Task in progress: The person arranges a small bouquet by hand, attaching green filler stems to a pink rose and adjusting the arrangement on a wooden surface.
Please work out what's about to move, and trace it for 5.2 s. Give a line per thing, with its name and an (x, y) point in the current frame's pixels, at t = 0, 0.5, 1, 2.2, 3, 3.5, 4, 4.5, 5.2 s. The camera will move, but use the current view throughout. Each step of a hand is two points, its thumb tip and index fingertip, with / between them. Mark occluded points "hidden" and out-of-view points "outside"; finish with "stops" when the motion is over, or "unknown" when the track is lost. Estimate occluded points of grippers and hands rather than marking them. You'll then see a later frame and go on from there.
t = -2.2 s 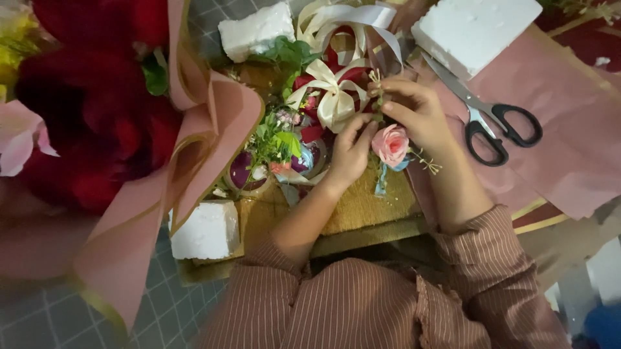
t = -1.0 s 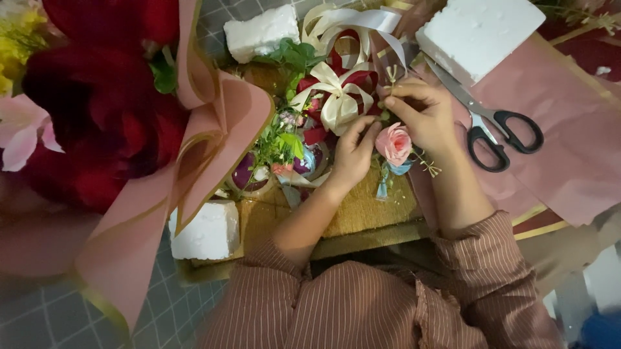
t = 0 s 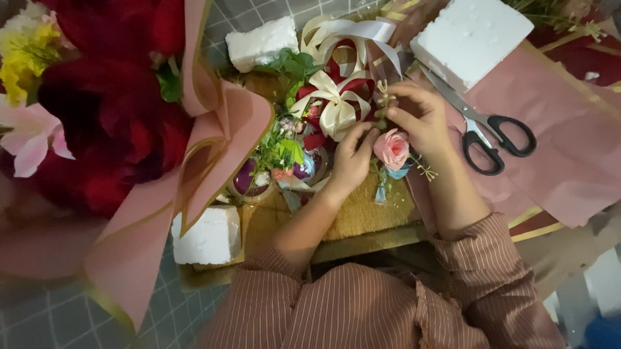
pink rose with green filler sprigs: (391, 145) (389, 152) (385, 156) stops
left hand: (376, 129)/(379, 125) (372, 132)/(381, 135) (370, 137)/(379, 148) (370, 137)/(375, 150) (371, 136)/(378, 147) (372, 136)/(379, 147) (372, 135)/(378, 146) (374, 139)/(381, 145) (374, 136)/(378, 151)
right hand: (385, 109)/(385, 91) (409, 93)/(381, 84) (388, 117)/(376, 104) (377, 111)/(380, 114) (379, 118)/(396, 114) (379, 117)/(398, 113) (378, 114)/(388, 104) (406, 97)/(387, 78) (385, 127)/(377, 116)

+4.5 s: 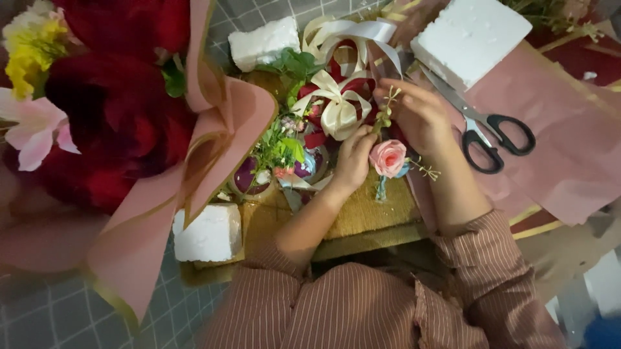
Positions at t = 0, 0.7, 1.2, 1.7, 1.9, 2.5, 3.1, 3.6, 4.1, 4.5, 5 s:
pink rose with green filler sprigs: (388, 153) (387, 156) (387, 156) (386, 152) (376, 143) (354, 128) (364, 99) (364, 97) (343, 92) (349, 98) (342, 108)
left hand: (374, 137)/(380, 143) (374, 134)/(378, 148) (372, 136)/(377, 147) (370, 136)/(376, 146) (359, 132)/(370, 135) (338, 128)/(344, 118) (349, 117)/(350, 115) (359, 118)/(358, 119) (358, 116)/(360, 127) (359, 118)/(362, 120) (361, 126)/(355, 124)
right hand: (406, 95)/(387, 76) (385, 124)/(377, 114) (385, 106)/(390, 108) (398, 100)/(388, 97) (417, 94)/(389, 77) (415, 109)/(381, 96) (369, 125)/(374, 93) (360, 137)/(365, 100) (357, 136)/(358, 130) (357, 142)/(357, 133) (353, 136)/(352, 127)

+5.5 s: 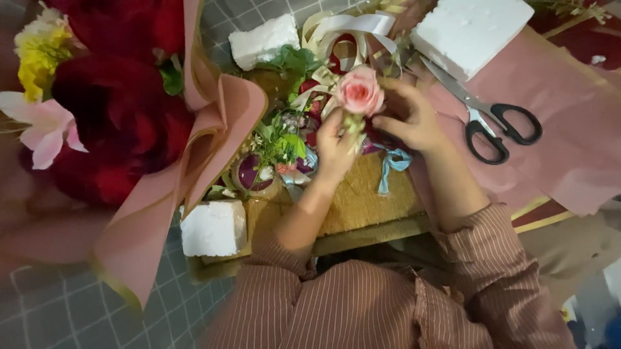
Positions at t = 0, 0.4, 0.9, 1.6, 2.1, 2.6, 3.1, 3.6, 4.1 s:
pink rose with green filler sprigs: (359, 95) (361, 84) (362, 91) (358, 92) (377, 102) (380, 100) (374, 96) (370, 90) (390, 98)
left hand: (357, 120)/(356, 109) (363, 116)/(365, 105) (369, 112)/(369, 111) (359, 117)/(361, 108) (365, 120)/(361, 115) (365, 121)/(360, 98) (363, 119)/(362, 99) (353, 114)/(349, 90) (362, 122)/(369, 105)
right hand: (367, 120)/(377, 76) (383, 94)/(393, 81) (359, 108)/(379, 82) (365, 133)/(363, 127) (389, 108)/(388, 84) (378, 112)/(380, 75) (394, 114)/(393, 64) (374, 106)/(380, 70) (398, 93)/(391, 76)

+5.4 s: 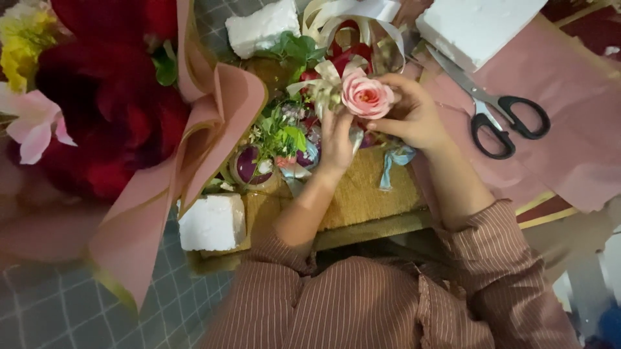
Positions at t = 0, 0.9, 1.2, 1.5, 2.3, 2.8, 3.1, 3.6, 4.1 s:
pink rose with green filler sprigs: (366, 98) (382, 108) (381, 111) (389, 103) (384, 116) (377, 130) (383, 118) (390, 116) (392, 119)
left hand: (351, 105)/(349, 85) (363, 118)/(364, 94) (358, 113)/(354, 88) (367, 105)/(368, 93) (357, 110)/(367, 90) (348, 113)/(348, 96) (356, 114)/(361, 101) (362, 120)/(362, 105) (365, 124)/(360, 113)
right hand: (364, 126)/(376, 76) (351, 133)/(364, 88) (353, 125)/(365, 94) (366, 115)/(380, 89) (363, 110)/(371, 101) (362, 123)/(373, 115) (369, 107)/(373, 101) (372, 105)/(385, 105) (371, 111)/(385, 110)

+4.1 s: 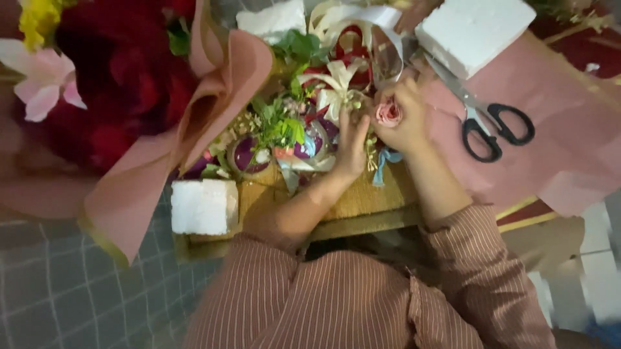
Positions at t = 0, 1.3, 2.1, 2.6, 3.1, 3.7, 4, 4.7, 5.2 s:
pink rose with green filler sprigs: (386, 114) (392, 107) (437, 15) outside (428, 6) (397, 31) (380, 19) outside outside
left hand: (361, 117)/(357, 107) (363, 94)/(341, 73) (408, 2)/outside outside (400, 43)/(392, 20) (406, 68)/(410, 39) (396, 64)/(405, 50) outside outside/(360, 9)
right hand: (367, 106)/(380, 105) (367, 102)/(385, 84) (399, 14)/(416, 4) outside outside (374, 28)/(402, 14) outside outside (373, 28)/(367, 11)

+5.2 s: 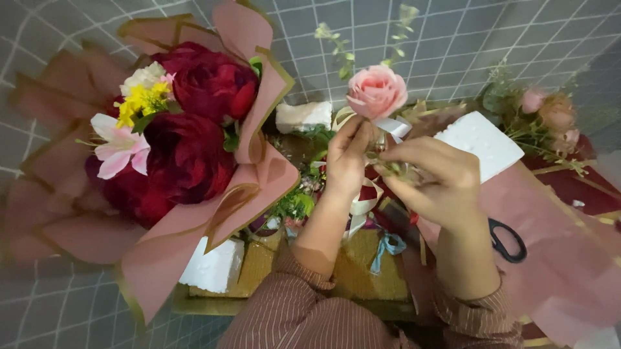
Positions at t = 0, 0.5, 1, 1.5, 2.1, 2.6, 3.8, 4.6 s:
pink rose with green filler sprigs: (376, 95) (388, 121) (406, 129) (395, 152) (398, 153) (431, 137) (416, 143) (416, 141)
left hand: (366, 124)/(375, 138) (357, 159)/(368, 129) (375, 138)/(406, 136) (382, 143)/(397, 138) (383, 139)/(375, 110) (349, 140)/(366, 137) (402, 157)/(404, 140) (389, 153)/(388, 127)
right hand: (381, 163)/(377, 156) (428, 146)/(422, 143) (400, 152)/(427, 100) (364, 178)/(403, 115) (384, 151)/(382, 144) (425, 124)/(433, 124) (389, 162)/(438, 108) (406, 161)/(423, 120)

